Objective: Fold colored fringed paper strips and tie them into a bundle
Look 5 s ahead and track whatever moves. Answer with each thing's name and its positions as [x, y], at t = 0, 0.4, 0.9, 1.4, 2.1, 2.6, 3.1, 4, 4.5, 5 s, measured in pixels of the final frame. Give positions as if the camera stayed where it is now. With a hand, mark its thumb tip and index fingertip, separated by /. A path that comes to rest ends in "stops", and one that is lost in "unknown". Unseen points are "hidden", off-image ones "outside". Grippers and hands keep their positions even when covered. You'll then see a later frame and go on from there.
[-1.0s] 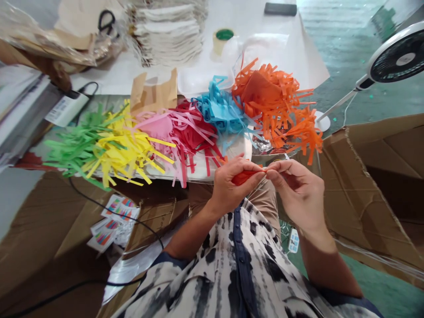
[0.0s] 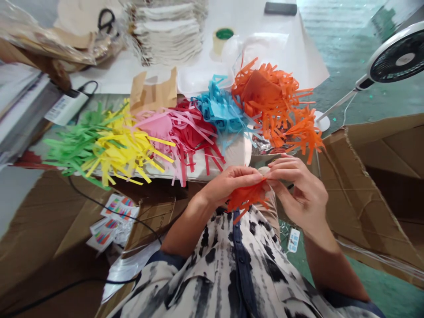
orange fringed paper tassel: [248, 195] [249, 178] [250, 181] [251, 183] [266, 174] [255, 191] [320, 110] [304, 128] stops
blue fringed paper sheet: hidden hidden hidden hidden hidden hidden hidden [216, 100] outside [252, 153]
left hand: [266, 177]/[266, 189] [270, 178]/[265, 181] [273, 179]/[268, 181] [277, 182]/[273, 186] [278, 172]/[265, 188] [283, 161]/[272, 176] [247, 143]/[245, 149] [216, 118]/[212, 106] [219, 130]/[220, 123] [258, 117]/[243, 123]
right hand: [270, 181]/[267, 179] [272, 180]/[270, 172] [277, 177]/[276, 174] [282, 178]/[281, 180] [297, 164]/[294, 154] [287, 154]/[280, 149] [366, 73]/[369, 46] [225, 96]/[222, 101] unknown

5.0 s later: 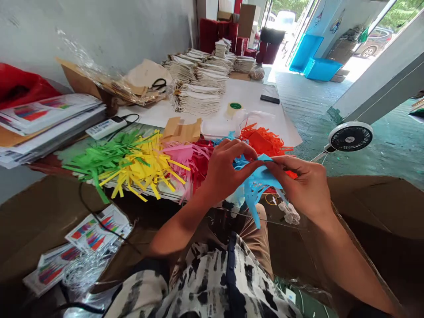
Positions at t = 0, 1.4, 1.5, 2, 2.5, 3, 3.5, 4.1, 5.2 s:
blue fringed paper sheet: [260, 179] [253, 199] [254, 200] [254, 206] [257, 204] [251, 220] [248, 201] [245, 197] [252, 197]
left hand: [264, 160]/[256, 161] [263, 188]/[256, 186] [263, 191]/[256, 189] [259, 190]/[261, 191] [251, 196]/[245, 196] [251, 204]/[247, 193] [246, 213]/[250, 188] [237, 206]/[242, 206] [246, 197]/[251, 196]
right hand: [267, 164]/[262, 165] [264, 190]/[263, 188] [265, 191]/[265, 189] [262, 197]/[263, 198] [272, 198]/[273, 200] [263, 211]/[264, 212] [257, 194]/[257, 183] [260, 213]/[253, 210] [255, 197]/[262, 202]

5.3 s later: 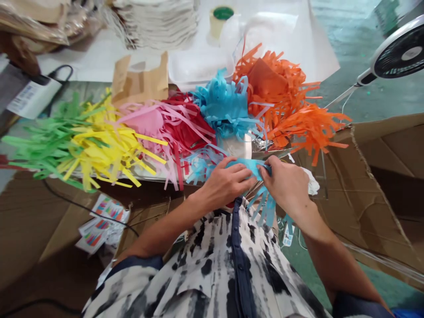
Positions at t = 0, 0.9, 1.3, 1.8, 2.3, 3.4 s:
left hand: [250, 182]/[255, 180] [215, 164]/[202, 172] [242, 176]/[243, 175] [246, 174]/[245, 173] [234, 168]/[229, 170] [217, 169]/[224, 173]
right hand: [263, 166]/[269, 168] [263, 183]/[260, 180] [265, 180]/[262, 181] [259, 179]/[261, 173] [265, 172]/[269, 177] unknown

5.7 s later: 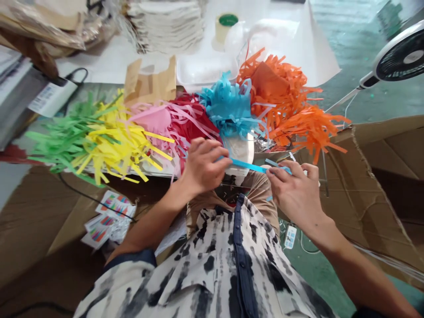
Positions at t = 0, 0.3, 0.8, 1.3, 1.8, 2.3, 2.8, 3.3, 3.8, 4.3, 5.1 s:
blue fringed paper sheet: [248, 166] [254, 167] [253, 166] [257, 167] [248, 181] [229, 168] [197, 140] [176, 143] [172, 163] [169, 151] [202, 212]
left hand: [226, 161]/[231, 164] [246, 166]/[244, 167] [244, 164]/[239, 162] [245, 165]/[250, 166] [243, 190]/[244, 188] [238, 166]/[238, 158] [194, 105]/[198, 114] [172, 100]/[181, 104] [172, 112]/[183, 120] [182, 136]/[190, 138] [226, 208]/[229, 206]

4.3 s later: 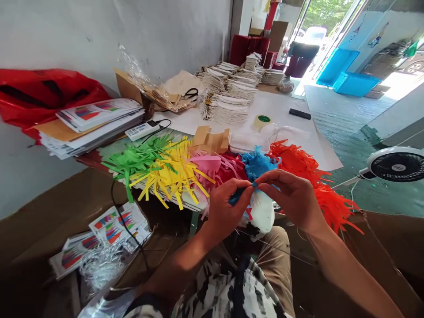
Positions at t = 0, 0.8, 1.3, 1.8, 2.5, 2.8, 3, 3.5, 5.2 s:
blue fringed paper sheet: [238, 194] outside hidden hidden [293, 259] [283, 264] [288, 239] [327, 199] [361, 191]
stack of blue fringed paper: [258, 164] [258, 164] [258, 164] [258, 164] [258, 164] [258, 164] [258, 164] [258, 164] [288, 158]
left hand: [253, 188]/[252, 189] [283, 252]/[282, 252] [300, 314]/[292, 305] outside [294, 243]/[290, 240] [287, 234]/[283, 238] [282, 226]/[278, 232] [276, 206]/[273, 210] [273, 135]/[277, 136]
right hand: [257, 187]/[256, 184] [292, 253]/[288, 247] [306, 313]/[302, 299] outside [296, 238]/[295, 240] [293, 230]/[292, 235] [314, 224]/[308, 221] [359, 187]/[345, 184] [261, 183]/[257, 183]

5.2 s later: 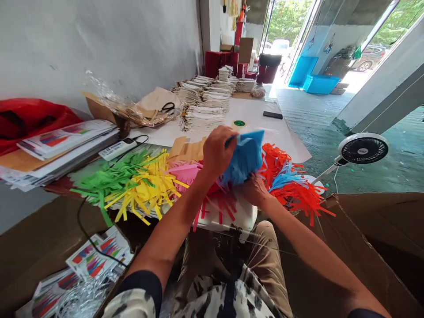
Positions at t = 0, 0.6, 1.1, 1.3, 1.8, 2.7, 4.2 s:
blue fringed paper sheet: hidden hidden hidden [239, 173] [242, 172] hidden [269, 269]
stack of blue fringed paper: [244, 157] [249, 173] [243, 181] [238, 184] [240, 179] stops
left hand: [236, 138]/[240, 138] [249, 160]/[250, 159] [247, 171]/[247, 171] [235, 160]/[235, 160] [232, 173]/[238, 167] [225, 167]/[236, 163] [266, 245]/[266, 243]
right hand: [239, 184]/[237, 184] [259, 196]/[256, 198] [250, 173]/[248, 172] [251, 168]/[248, 170] [250, 164]/[248, 164] unknown

